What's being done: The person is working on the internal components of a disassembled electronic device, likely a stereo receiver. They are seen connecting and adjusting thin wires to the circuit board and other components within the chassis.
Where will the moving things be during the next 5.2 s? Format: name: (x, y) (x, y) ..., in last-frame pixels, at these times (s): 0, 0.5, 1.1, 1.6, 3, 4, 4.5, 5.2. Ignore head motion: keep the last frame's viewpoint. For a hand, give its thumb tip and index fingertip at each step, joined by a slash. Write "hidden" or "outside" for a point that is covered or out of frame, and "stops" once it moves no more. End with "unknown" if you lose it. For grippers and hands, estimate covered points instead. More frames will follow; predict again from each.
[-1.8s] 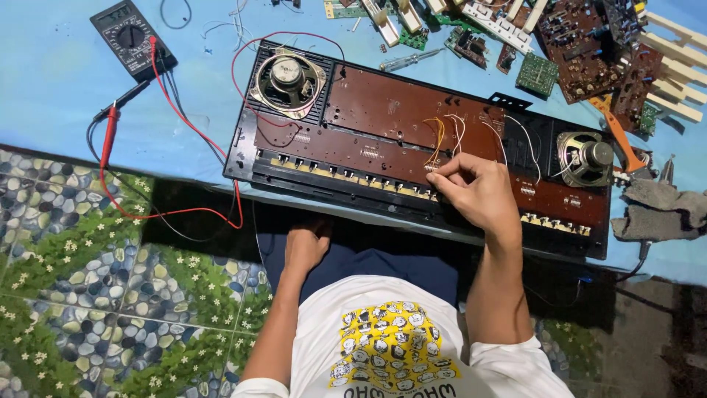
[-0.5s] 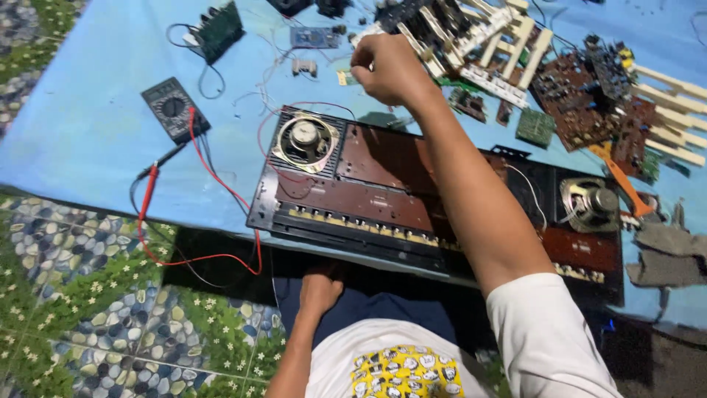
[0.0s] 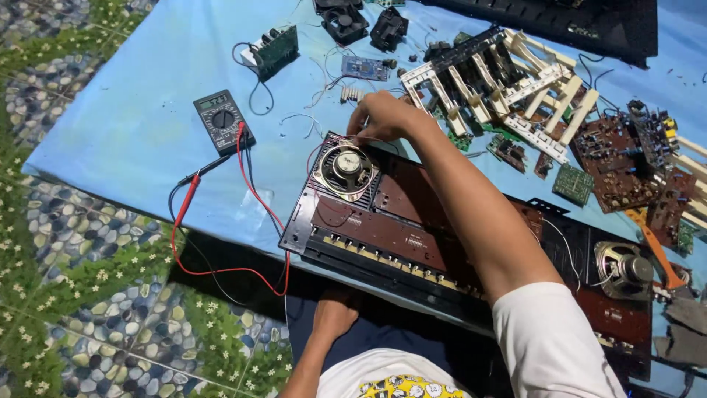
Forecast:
short white wire: hidden hidden (484, 204) (439, 332) (465, 349) (552, 321) (493, 344) (499, 338)
left hand: (352, 306)/(349, 302) (348, 316)/(344, 313) (405, 342)/(408, 321) (437, 332)/(445, 333) (450, 357)/(444, 374) (483, 357)/(486, 326) (488, 367)/(502, 348) (470, 337)/(470, 336)
right hand: (361, 145)/(352, 135) (369, 126)/(369, 123) (506, 229)/(501, 223) (441, 358)/(437, 345) (480, 348)/(482, 340) (596, 309)/(603, 306) (510, 332)/(512, 324) (519, 321)/(522, 317)

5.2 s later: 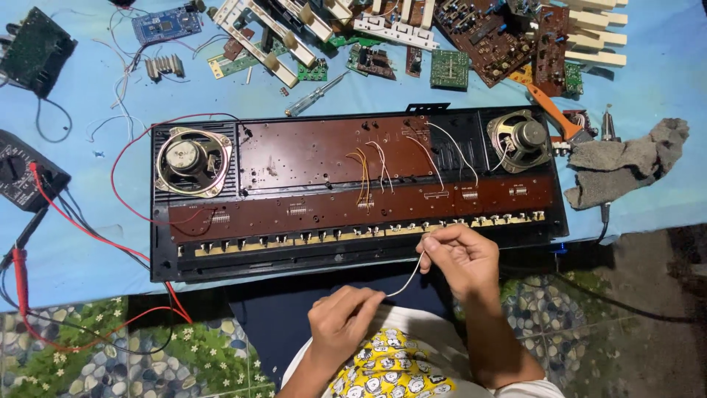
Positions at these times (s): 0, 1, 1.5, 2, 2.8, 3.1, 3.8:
short white wire: (410, 279) (422, 267) (423, 283) (465, 173) (407, 130) (405, 129) (398, 126)
left hand: (378, 294)/(377, 295) (392, 309)/(389, 311) (398, 320)/(398, 317) (365, 311)/(370, 308) (291, 290)/(289, 308) stops
right hand: (429, 247)/(430, 243) (446, 231)/(446, 231) (433, 241)/(431, 237) (446, 166)/(448, 153) (418, 137)/(419, 132) (416, 129)/(413, 122) (408, 125)/(404, 122)

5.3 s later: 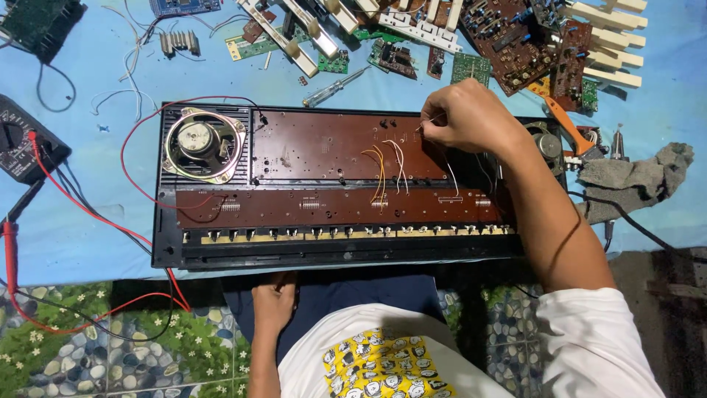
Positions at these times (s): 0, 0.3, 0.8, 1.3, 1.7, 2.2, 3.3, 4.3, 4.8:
short white wire: (423, 126) (423, 126) (426, 125) (431, 122) (448, 114) (437, 202) (424, 322) (399, 287) (429, 197)
left hand: (290, 283)/(290, 298) (290, 282)/(288, 300) (289, 284)/(290, 300) (291, 285)/(291, 302) (292, 291)/(291, 294) (355, 321)/(348, 302) (414, 348)/(419, 340) (385, 345)/(386, 340) (360, 322)/(363, 326)
right hand: (435, 128)/(431, 124) (436, 127)/(432, 123) (434, 126)/(431, 120) (434, 130)/(430, 124) (451, 113)/(443, 107) (439, 210)/(438, 197) (422, 270)/(424, 253) (395, 337)/(396, 335) (406, 237)/(407, 230)

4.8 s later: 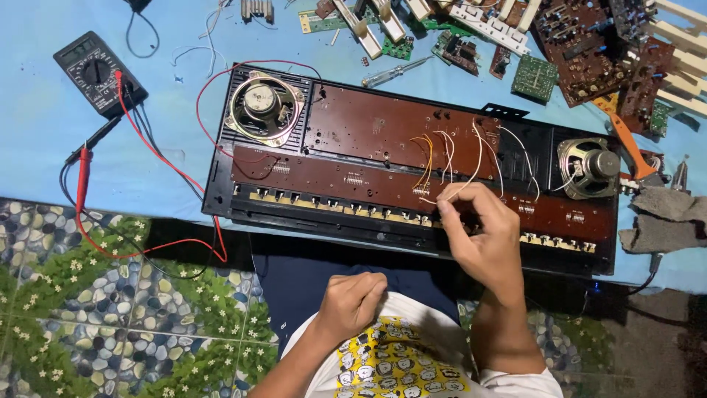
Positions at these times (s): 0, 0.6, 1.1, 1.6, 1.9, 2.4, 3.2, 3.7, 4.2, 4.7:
short white wire: (473, 172) (456, 166) (451, 163) (463, 167) (463, 166) (449, 160) (433, 168) (429, 165) (420, 165) (419, 166)
left hand: (382, 283)/(384, 287) (378, 268)/(384, 249) (378, 265)/(382, 250) (371, 245)/(377, 231) (380, 236)/(387, 224) (398, 219)/(405, 201) (392, 228)/(419, 194) (409, 222)/(419, 198) (402, 224)/(416, 195) (401, 228)/(417, 194)
right hand: (443, 207)/(445, 201) (430, 202)/(431, 200) (419, 203)/(424, 196) (416, 201)/(429, 196) (417, 199)/(435, 192) (416, 199)/(435, 179) (442, 174)/(428, 167) (436, 167)/(425, 165) (422, 165)/(411, 160) (420, 159)/(411, 153)

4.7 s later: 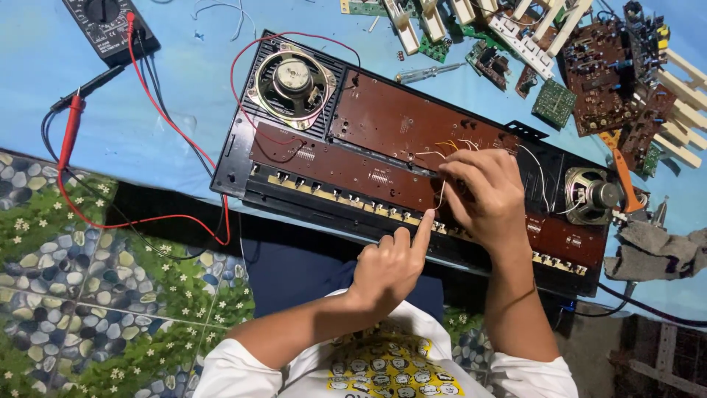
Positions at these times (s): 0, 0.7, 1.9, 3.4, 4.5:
short white wire: (444, 180) (442, 179) (446, 182) (463, 208) (466, 188)
left hand: (411, 240)/(435, 208) (409, 240)/(432, 207) (410, 243)/(431, 208) (419, 203)/(427, 190) (443, 229)/(443, 207)
right hand: (447, 173)/(442, 167) (437, 157)/(435, 156) (435, 161)/(430, 150) (438, 194)/(442, 186) (443, 165)/(445, 166)

